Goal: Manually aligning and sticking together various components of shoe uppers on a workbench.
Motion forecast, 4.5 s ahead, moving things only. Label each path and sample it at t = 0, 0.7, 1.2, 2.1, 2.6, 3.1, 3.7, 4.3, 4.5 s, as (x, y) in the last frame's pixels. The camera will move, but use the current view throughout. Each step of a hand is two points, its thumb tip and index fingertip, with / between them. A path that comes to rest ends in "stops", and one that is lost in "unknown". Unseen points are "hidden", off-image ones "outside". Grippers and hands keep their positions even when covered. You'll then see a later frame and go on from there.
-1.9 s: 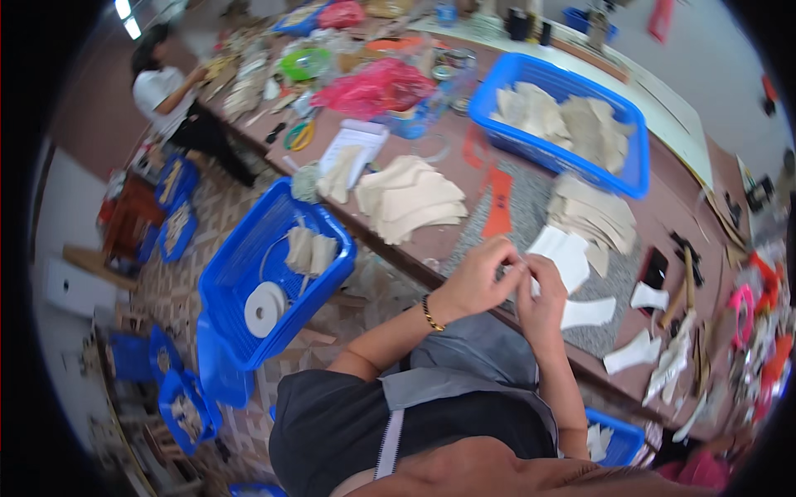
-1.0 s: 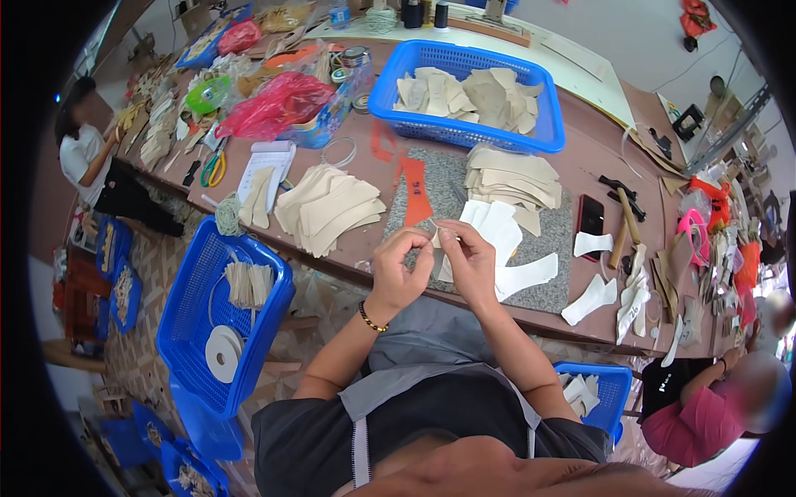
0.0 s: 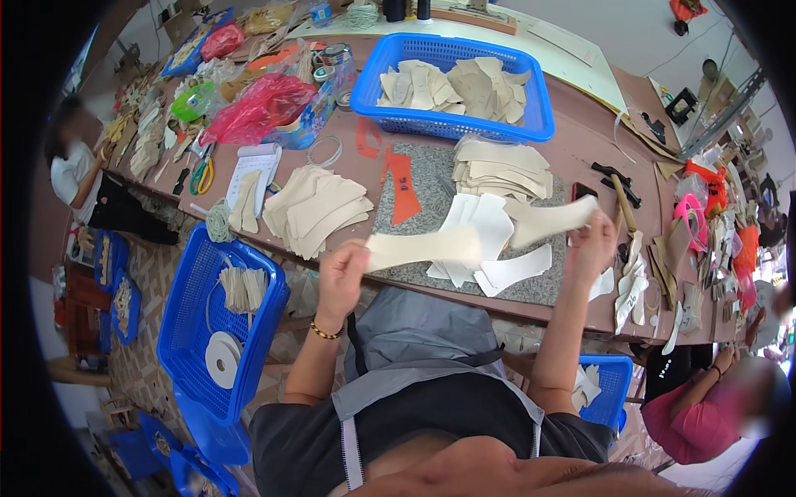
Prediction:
beige curved fabric piece: (423, 248) (511, 147) (504, 154) stops
white curved backing paper: (547, 219) (585, 246) (494, 242) (479, 236) (481, 233) (491, 230) stops
beige curved fabric piece: hidden hidden hidden hidden hidden (549, 173) (458, 253) (436, 255) (427, 259)
white curved backing paper: (517, 268) (517, 268) (517, 268) (517, 268) (517, 268) (543, 172) (460, 250) (440, 253) (430, 257)
left hand: (367, 252)/(372, 262) (470, 118)/(474, 130) (458, 231)/(462, 221) (455, 269)/(458, 254) (454, 274)/(453, 258) (456, 273)/(456, 259) (449, 256)/(453, 238) (430, 251)/(431, 241) (418, 240)/(418, 234)
right hand: (599, 213)/(595, 212) (618, 253)/(623, 251) (532, 236)/(537, 229) (469, 273)/(474, 252) (471, 271)/(474, 260) (580, 190)/(572, 191) (468, 245)/(458, 243) (441, 252)/(447, 242) (438, 245)/(444, 231)

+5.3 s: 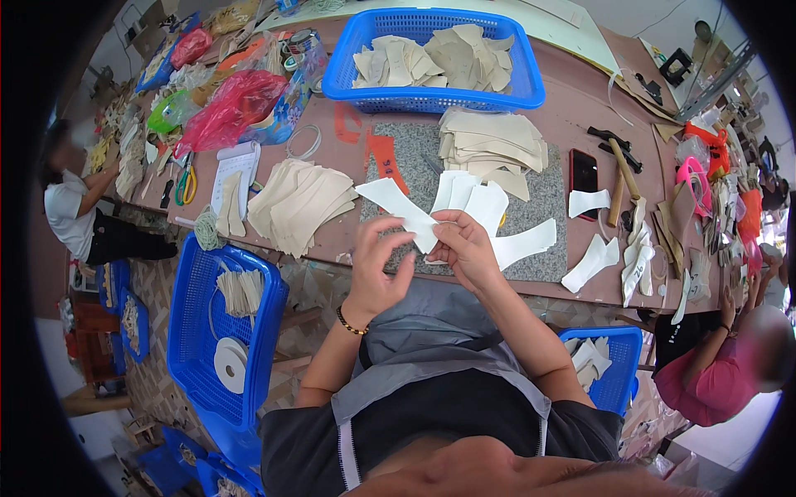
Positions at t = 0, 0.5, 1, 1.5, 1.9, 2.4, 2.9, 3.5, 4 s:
beige curved fabric piece: (398, 211) (420, 225) (413, 223) (415, 220) (417, 221) (411, 204) (415, 216) (430, 198) (426, 146)
white curved backing paper: (398, 211) (420, 225) (412, 224) (413, 222) (416, 224) (419, 205) (429, 221) (530, 195) (640, 225)
left hand: (401, 246)/(400, 227) (409, 239)/(412, 225) (404, 230)/(406, 219) (408, 232)/(409, 219) (411, 232)/(410, 220) (398, 216)/(396, 209) (397, 205)/(390, 219) (328, 196)/(344, 196) (393, 136)/(406, 145)
right hand: (438, 226)/(434, 217) (421, 239)/(426, 222) (420, 235)/(423, 221) (423, 234)/(423, 222) (423, 233)/(425, 224) (415, 218)/(423, 211) (405, 227)/(415, 227) (535, 191)/(527, 197) (655, 232)/(643, 231)

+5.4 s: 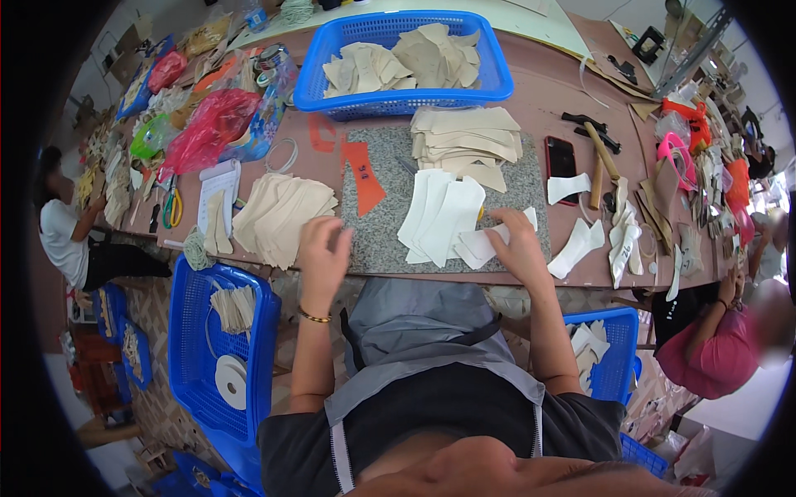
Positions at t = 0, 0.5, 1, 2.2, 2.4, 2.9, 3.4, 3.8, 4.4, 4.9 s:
beige curved fabric piece: hidden (480, 251) (475, 253) (369, 223) (379, 225) (370, 226) (375, 228) (384, 241) (394, 236) (397, 239)
white curved backing paper: (496, 239) (480, 251) (475, 253) (369, 224) (379, 225) (370, 227) (374, 228) (383, 242) (392, 237) (396, 240)
white paper-backed shoe piece: (479, 252) (543, 260) (480, 261) (489, 242) stops
left hand: (350, 232)/(340, 223) (458, 263)/(460, 235) (461, 252)/(455, 250) (311, 227)/(320, 214) (320, 225)/(329, 213) (310, 230)/(318, 223) (369, 242)/(369, 235) (382, 234)/(379, 228) (386, 238)/(385, 234) (386, 244)/(384, 241)
right hand: (491, 231)/(495, 211) (489, 256)/(494, 235) (477, 243)/(475, 219) (538, 206)/(550, 201) (477, 236)/(484, 208) (431, 252)/(416, 238) (388, 248)/(380, 230) (397, 239)/(392, 224) (407, 241)/(400, 229) (413, 249)/(401, 235)

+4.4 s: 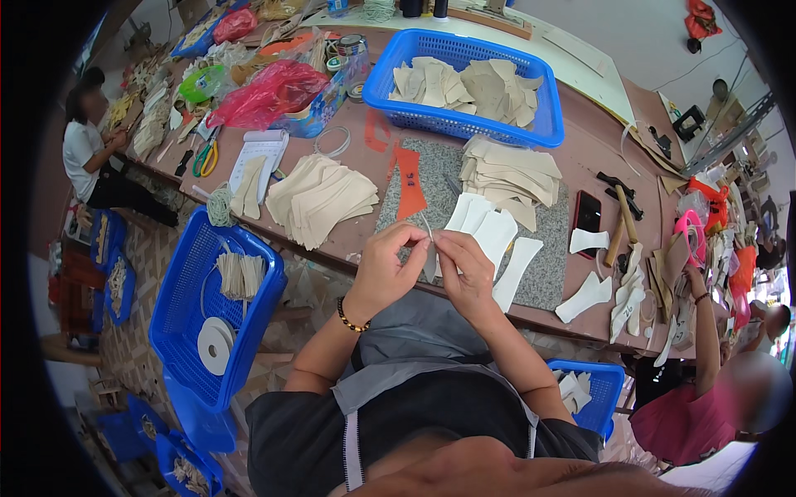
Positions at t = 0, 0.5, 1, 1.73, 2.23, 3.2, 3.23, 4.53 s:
beige curved fabric piece: (430, 242) (432, 246) (431, 256) (422, 212) (420, 208) (429, 225) stops
white curved backing paper: (430, 242) (432, 246) (431, 256) (422, 212) (420, 208) (429, 225) stops
left hand: (424, 242)/(423, 238) (421, 248)/(420, 245) (428, 242)/(429, 235) (401, 253)/(410, 238) (396, 244)/(404, 231) (407, 251)/(407, 248) (408, 254)/(408, 252) (420, 270)/(418, 268)
right hand: (439, 251)/(437, 237) (443, 259)/(437, 243) (452, 238)/(451, 232) (461, 226)/(455, 228) (424, 251)/(425, 240) (417, 263)/(417, 265) (418, 264)/(418, 265) (432, 271)/(434, 268)

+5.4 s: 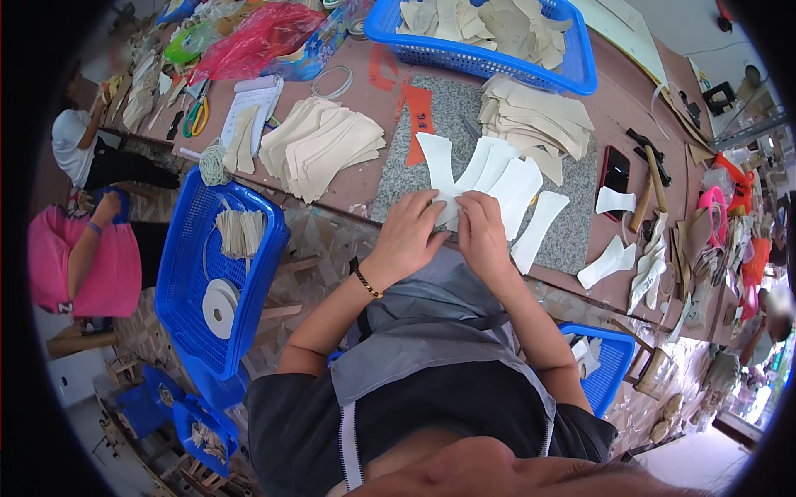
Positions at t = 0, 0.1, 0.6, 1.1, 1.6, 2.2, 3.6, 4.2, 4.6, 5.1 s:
orange pattern template: (419, 122) (419, 122) (419, 122) (448, 151) (445, 149) (444, 146) stops
left hand: (439, 227)/(440, 201) (443, 227)/(443, 203) (422, 197)/(420, 192) (432, 209)/(434, 202) (437, 208)/(437, 202) (440, 190)/(446, 181) (447, 182)/(450, 173) (448, 187)/(449, 180) stops
right hand: (462, 216)/(459, 204) (468, 215)/(466, 201) (455, 218)/(459, 203) (448, 211)/(455, 200) (453, 213)/(455, 204) (460, 195)/(462, 187) (459, 183)/(464, 176) (463, 190)/(468, 184) stops

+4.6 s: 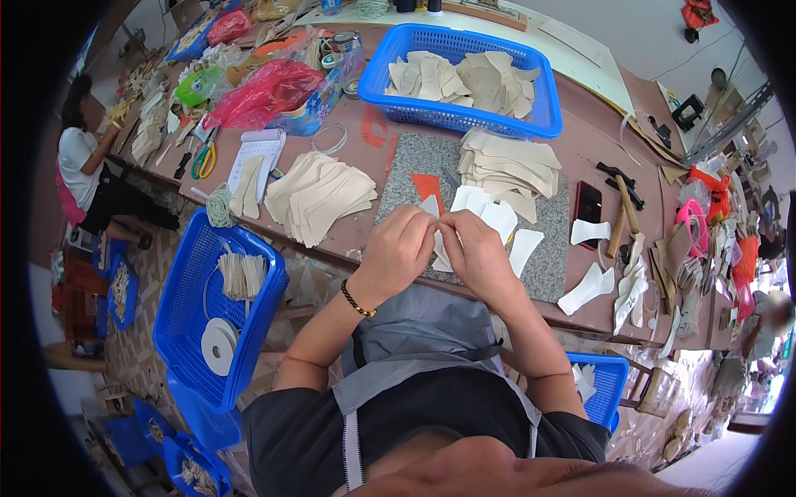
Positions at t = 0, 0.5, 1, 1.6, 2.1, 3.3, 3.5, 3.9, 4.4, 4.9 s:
beige curved fabric piece: (432, 210) (433, 212) (435, 213) (431, 216) (430, 211) (432, 211) (431, 212) (431, 217) (434, 222) (391, 201)
white curved backing paper: (432, 210) (433, 212) (435, 213) (431, 216) (430, 211) (432, 211) (431, 212) (439, 220) (437, 223) (460, 207)
left hand: (429, 230)/(430, 222) (431, 230)/(432, 223) (426, 234)/(428, 227) (430, 233)/(427, 230) (430, 233)/(431, 226) (432, 232)/(431, 224) (431, 235)/(433, 226) (419, 222)/(415, 216) (433, 231)/(430, 229) (364, 205)/(367, 206)
right hand: (444, 232)/(447, 225) (442, 233)/(449, 228) (442, 236)/(445, 230) (440, 237)/(445, 231) (444, 234)/(448, 227) (442, 234)/(445, 227) (444, 234)/(447, 230) (452, 234)/(449, 229) (440, 234)/(442, 235) (483, 216)/(483, 219)

